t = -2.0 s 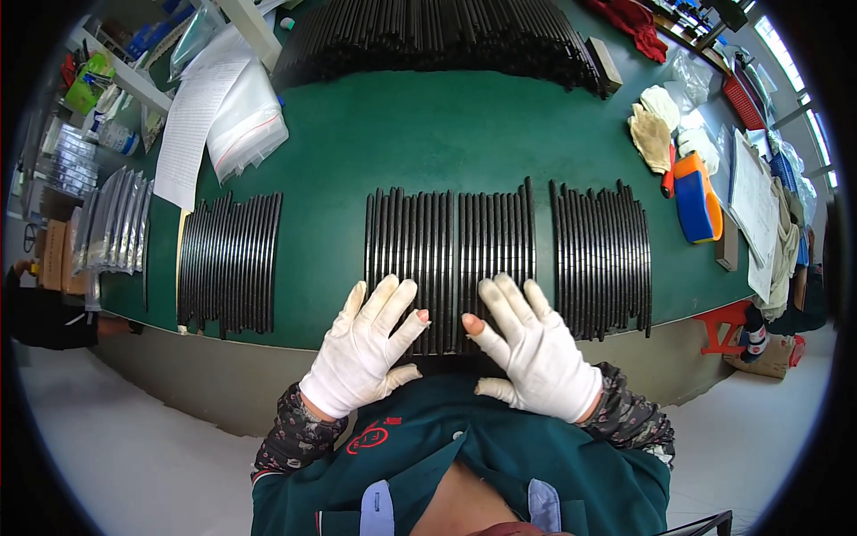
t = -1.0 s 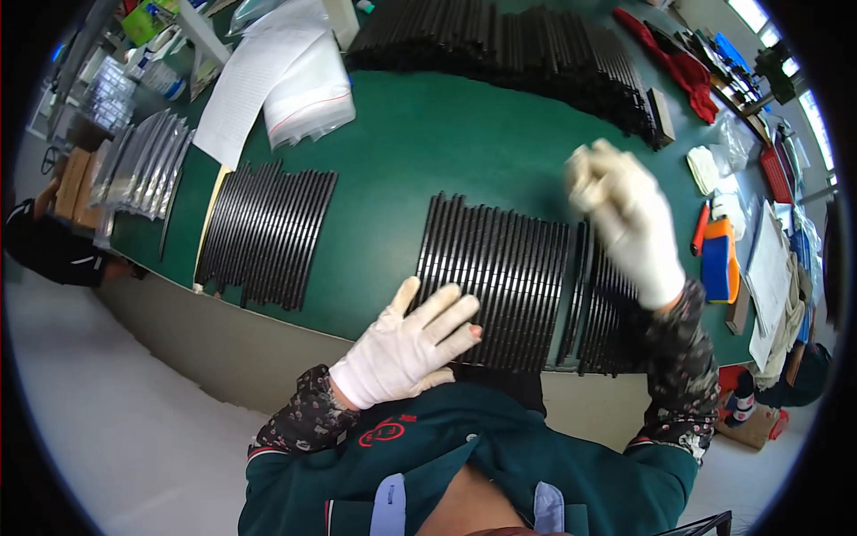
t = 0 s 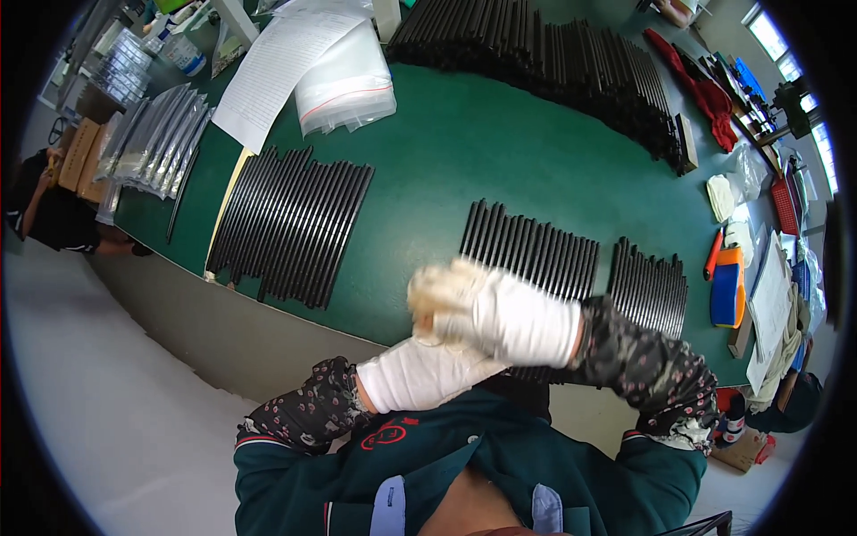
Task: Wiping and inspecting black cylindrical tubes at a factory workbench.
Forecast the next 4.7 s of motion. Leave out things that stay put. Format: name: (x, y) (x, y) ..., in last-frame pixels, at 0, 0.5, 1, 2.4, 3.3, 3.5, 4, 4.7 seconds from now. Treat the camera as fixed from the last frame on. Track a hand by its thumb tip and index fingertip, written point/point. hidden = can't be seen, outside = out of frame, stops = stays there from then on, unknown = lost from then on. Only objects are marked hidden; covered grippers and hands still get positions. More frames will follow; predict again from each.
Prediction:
stained beige glove used as a rag: (428, 295) (466, 204) (456, 231) (500, 150) (581, 216) (600, 240) (448, 367) (428, 337)
large batch of black tubes: (529, 265) (519, 302) (519, 307) (513, 286) (513, 290) (513, 290) (517, 283) (520, 289)
left hand: (475, 379)/(502, 356) (478, 375)/(509, 356) (477, 378)/(505, 356) (456, 404)/(506, 375) (460, 380)/(513, 347) (485, 254)/(527, 222) (514, 259)/(544, 222) (521, 260)/(549, 222)
right hand: (457, 304)/(431, 287) (476, 259)/(455, 247) (489, 255)/(462, 241) (512, 192)/(479, 171) (599, 228)/(590, 198) (612, 256)/(610, 223) (482, 388)/(469, 369) (442, 372)/(439, 353)

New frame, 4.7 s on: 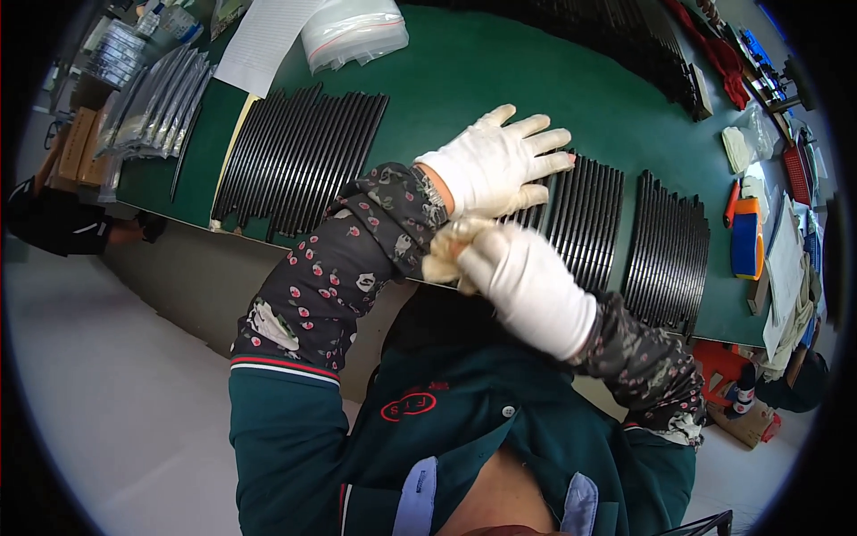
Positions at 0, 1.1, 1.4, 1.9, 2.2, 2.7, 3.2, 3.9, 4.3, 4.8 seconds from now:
stained beige glove used as a rag: (451, 252) (596, 223) (477, 268) (432, 287) (440, 293) (653, 243) (629, 243) (500, 358) (549, 264) (528, 348)
large batch of black tubes: (538, 225) (526, 229) (525, 226) (522, 228) (518, 229) (526, 235) (520, 231) stops
left hand: (539, 193)/(565, 156) (515, 215)/(551, 165) (527, 208)/(558, 158) (529, 206)/(555, 160) (525, 205)/(551, 159) (554, 219)/(598, 172) (565, 218)/(604, 175) (567, 220)/(603, 186) (561, 218)/(596, 185) (558, 218)/(592, 183)
right hand: (464, 306)/(459, 285) (614, 252)/(614, 216) (498, 302)/(491, 281) (465, 322)/(464, 304) (473, 324)/(461, 301) (662, 260)/(676, 228) (644, 264)/(649, 232) (527, 372)/(515, 357) (574, 294)/(562, 275) (562, 366)/(541, 355)

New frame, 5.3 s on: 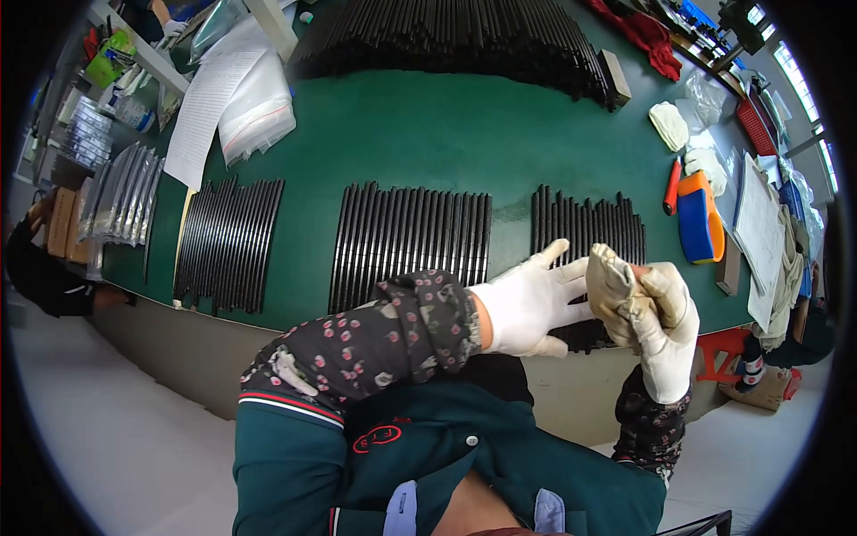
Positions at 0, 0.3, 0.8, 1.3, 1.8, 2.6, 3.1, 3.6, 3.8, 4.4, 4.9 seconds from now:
stained beige glove used as a rag: (612, 289) (631, 263) (475, 377) (495, 275) (490, 381) (495, 398) (530, 318) (615, 227) (578, 158) (501, 153) (537, 147)
large batch of black tubes: (412, 252) (412, 252) (415, 269) (410, 268) stops
small batch of black tubes: (565, 228) (519, 245) (516, 287) (514, 323) (515, 314) (517, 298) (514, 274) (518, 230) (518, 230) (517, 258) (518, 258)
left hand: (564, 356)/(597, 307) (492, 352)/(534, 296) (526, 248)/(557, 214) (521, 242)/(555, 211) unknown
right hand: (626, 311)/(638, 279) (646, 277)/(652, 252) (504, 388)/(496, 377) (532, 303)/(512, 281) (521, 398)/(507, 392) (515, 412)/(496, 410) (555, 338)/(551, 322) (629, 230)/(623, 210) (587, 155)/(583, 135) (514, 165)/(500, 148) (545, 167)/(537, 141)

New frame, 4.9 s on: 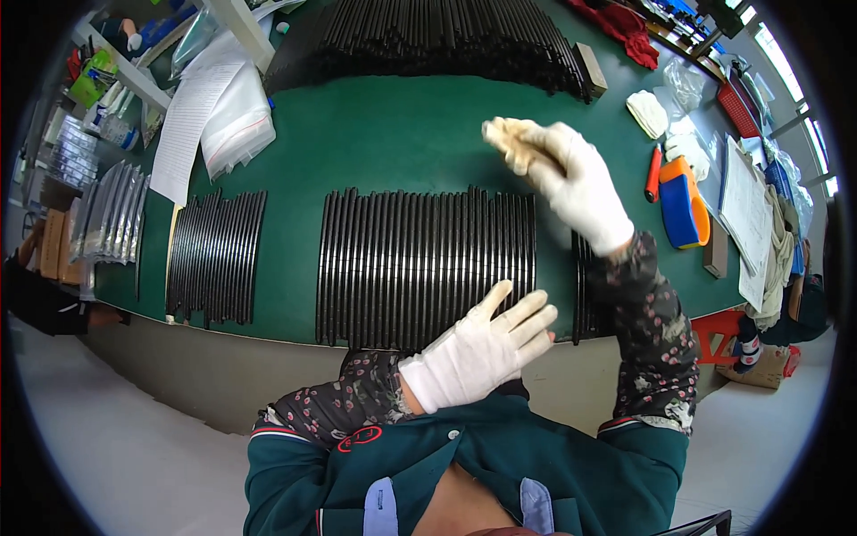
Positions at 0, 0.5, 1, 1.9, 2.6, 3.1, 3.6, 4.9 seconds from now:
stained beige glove used as a rag: (512, 142) (458, 172) (472, 140) (466, 118) (490, 128) (488, 145) (431, 244) (456, 155)
small batch of black tubes: (501, 255) (501, 251) (507, 253) (507, 253) (507, 253) (507, 253) hidden (482, 257)
single black tube: hidden (475, 135) (487, 140) (486, 146) (497, 156) (495, 235) hidden hidden
left hand: (520, 366)/(547, 336) (506, 385)/(547, 345) unknown
right hand: (521, 161)/(511, 136) (475, 174)/(470, 153) (474, 129)/(480, 126) (467, 99)/(472, 97) (490, 109)/(496, 108) (478, 126)/(485, 126) (446, 257)/(444, 244) (459, 166)/(463, 145)

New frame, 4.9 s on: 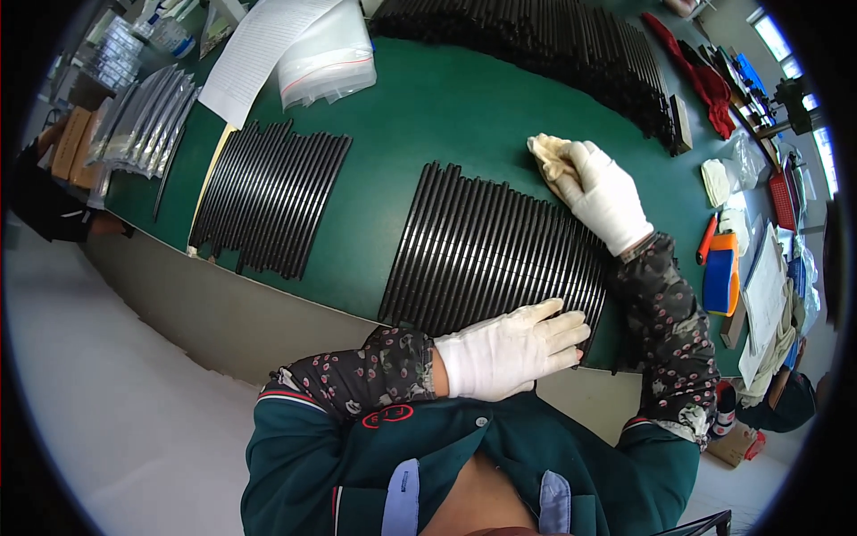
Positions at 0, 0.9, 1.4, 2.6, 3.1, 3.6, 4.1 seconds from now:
stained beige glove used as a rag: (553, 163) (415, 236) (450, 138) (550, 142) (424, 241) (433, 152) (423, 195)
small batch of black tubes: (569, 275) (547, 286) stops
left hand: (533, 385)/(577, 352) (453, 357)/(479, 342) (460, 361)/(481, 343) (455, 379)/(496, 338) (436, 386)/(488, 346) (448, 382)/(499, 350) (443, 378)/(492, 349)
right hand: (553, 176)/(562, 157) (427, 257)/(407, 245) (460, 142)/(448, 124) (549, 145)/(549, 122) (451, 254)/(424, 237) (446, 160)/(435, 143) (432, 205)/(410, 186)

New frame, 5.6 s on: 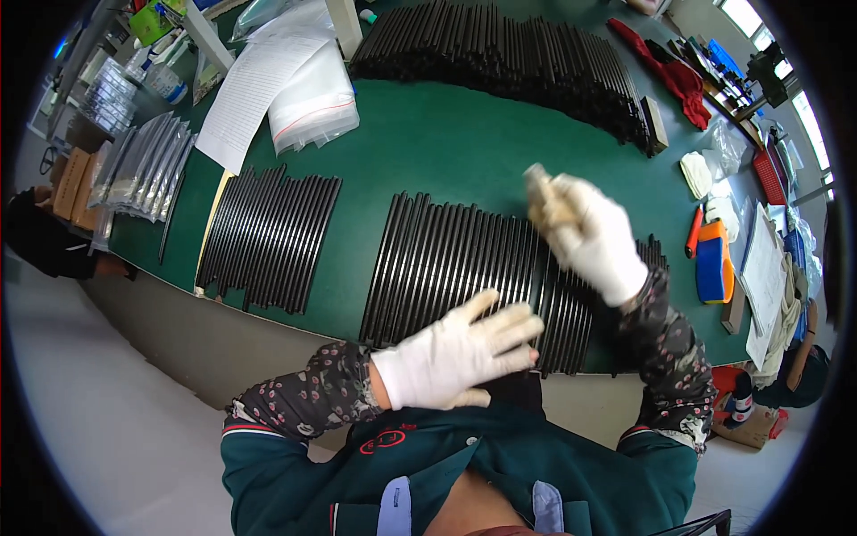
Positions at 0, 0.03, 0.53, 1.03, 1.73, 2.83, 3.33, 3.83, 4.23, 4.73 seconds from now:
stained beige glove used as a rag: (546, 201) (514, 231) (456, 253) (622, 193) (527, 218) (722, 271) (633, 294) (607, 189) (617, 186) (591, 225)
large batch of black tubes: (442, 275) (435, 273) (424, 280) (436, 278) (450, 278) (459, 272) stops
small batch of black tubes: (557, 295) (553, 315) (556, 322) (566, 279) (550, 287) (588, 278) stops
small batch of black tubes: (652, 257) (652, 257) (652, 257) (652, 257) (652, 257) (637, 281) (602, 284) (603, 289) (601, 291) (598, 298)
left hand: (486, 403)/(531, 354) (485, 405)/(530, 359) (485, 414)/(535, 381) (565, 405)/(611, 358) (530, 397)/(566, 382) (642, 379)/(672, 349) (557, 417)/(610, 379) (571, 402)/(608, 391) (577, 394)/(609, 388) (571, 388)/(607, 382)
right hand: (546, 212)/(545, 189) (523, 251)/(518, 227) (478, 266)/(463, 247) (620, 195)/(623, 169) (535, 240)/(528, 219) (722, 267)/(726, 253) (637, 293)/(643, 272) (599, 212)/(599, 192) (609, 190)/(614, 165) (591, 228)/(585, 211)

